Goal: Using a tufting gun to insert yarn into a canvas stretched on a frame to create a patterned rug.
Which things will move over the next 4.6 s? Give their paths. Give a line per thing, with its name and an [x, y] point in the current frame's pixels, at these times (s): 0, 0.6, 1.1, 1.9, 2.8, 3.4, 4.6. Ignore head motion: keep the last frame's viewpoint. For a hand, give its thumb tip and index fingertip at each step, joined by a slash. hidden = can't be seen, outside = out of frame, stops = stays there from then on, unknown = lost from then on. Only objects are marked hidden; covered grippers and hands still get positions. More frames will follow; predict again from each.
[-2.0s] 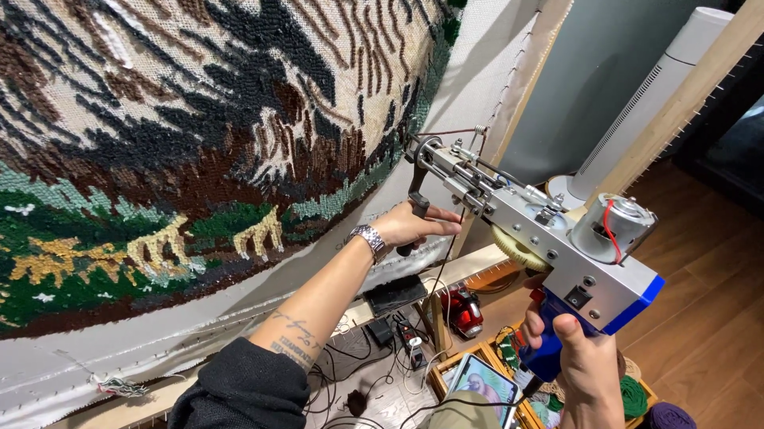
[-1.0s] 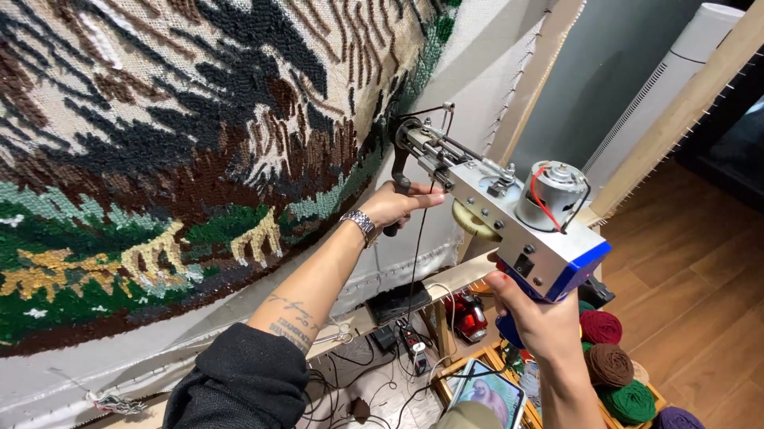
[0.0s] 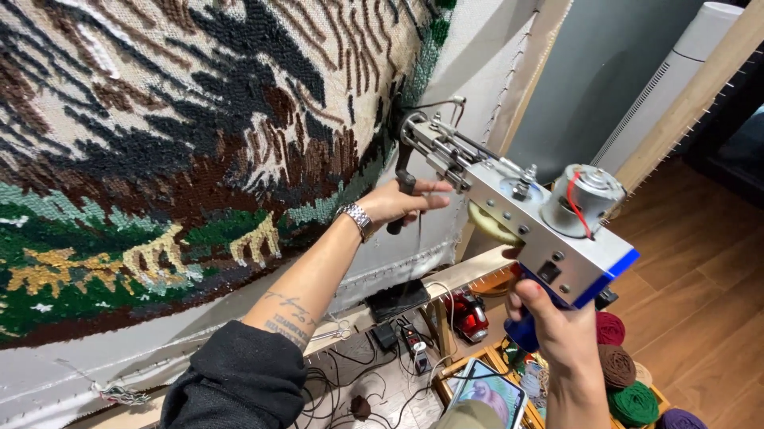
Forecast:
silver and blue tufting gun: [525, 219] [608, 261] [611, 264] [585, 270] [575, 267] [551, 242] [501, 218]
left hand: [448, 202]/[452, 190] [481, 235]/[488, 236] [409, 131]/[420, 134] [436, 263]/[439, 228] [464, 260]/[464, 264] [458, 249]/[454, 251] [445, 202]/[441, 199]
right hand: [522, 280]/[530, 256] [629, 363]/[600, 302] [634, 357]/[609, 300] [612, 364]/[591, 299] [607, 359]/[585, 304] [565, 316]/[556, 279] [493, 273]/[521, 247]

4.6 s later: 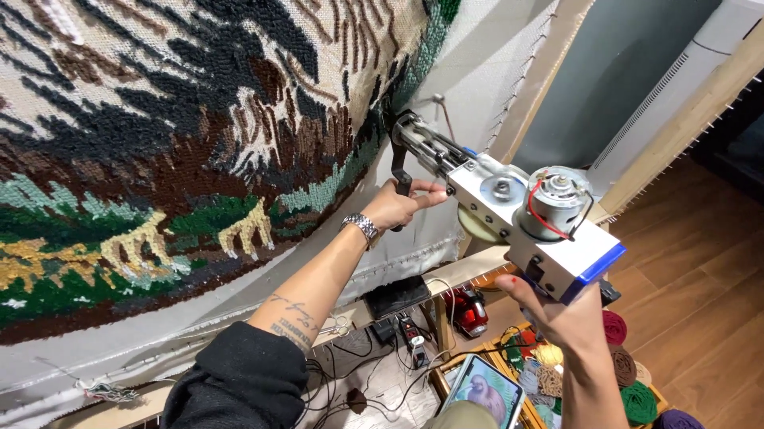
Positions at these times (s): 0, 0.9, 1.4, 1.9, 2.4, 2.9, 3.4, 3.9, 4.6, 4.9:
silver and blue tufting gun: [507, 217] [598, 266] [595, 269] [584, 239] [558, 231] [512, 214] [509, 217] [514, 213] [518, 207] [553, 221]
left hand: [446, 198]/[443, 194] [479, 244]/[473, 251] [469, 251]/[472, 247] [461, 238]/[456, 237] [452, 237]/[449, 234] [438, 201]/[431, 200] [427, 194]/[422, 196] [443, 188]/[438, 186] [443, 178]/[439, 179] [433, 205]/[460, 191]
right hand: [498, 277]/[528, 249] [613, 369]/[617, 308] [623, 370]/[602, 310] [609, 336]/[591, 277] [574, 316]/[569, 263] [496, 280]/[508, 273] [486, 271]/[492, 267] [492, 279]/[511, 267] [502, 266]/[512, 270] [543, 292]/[547, 267]

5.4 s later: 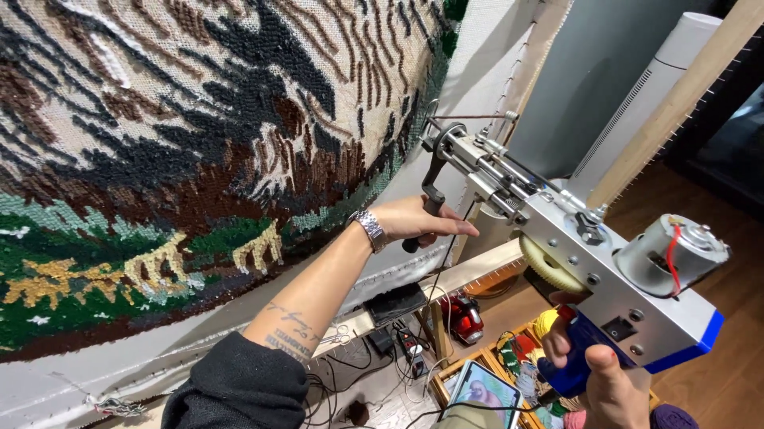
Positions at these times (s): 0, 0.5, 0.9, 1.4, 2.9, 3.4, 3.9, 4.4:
silver and blue tufting gun: [580, 254] [564, 242] [540, 223] [508, 208] [580, 248] [548, 232] [512, 210] [510, 212]
left hand: [466, 230]/[473, 238] [457, 230]/[467, 233] [451, 216]/[453, 219] [437, 188]/[436, 187] [471, 233]/[474, 235] [458, 228]/[454, 227] [446, 197]/[444, 199] [444, 189]/[441, 189]
right hand: [596, 342]/[572, 292] [577, 320]/[574, 275] [540, 291]/[544, 263] [489, 264]/[499, 267] [597, 331]/[590, 282] [551, 303]/[556, 269] [497, 274]/[512, 268] [493, 267]/[507, 255]

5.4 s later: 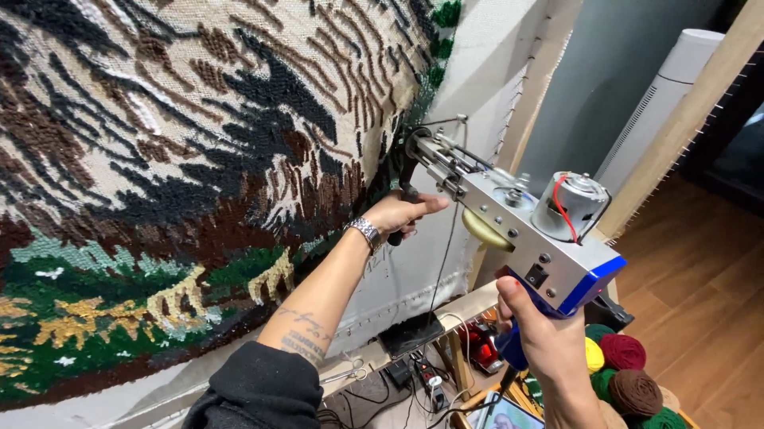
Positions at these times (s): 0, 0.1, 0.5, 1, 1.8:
silver and blue tufting gun: [517, 223] [521, 221] [531, 216] [541, 208] [620, 289]
left hand: [447, 204]/[445, 204] [448, 203]/[447, 202] [451, 193]/[450, 198] [453, 192]/[455, 189] [474, 277]/[486, 271]
right hand: [505, 276]/[515, 285] [508, 275]/[516, 276] [518, 268]/[515, 274] [536, 263]/[529, 257] [693, 401]/[612, 317]

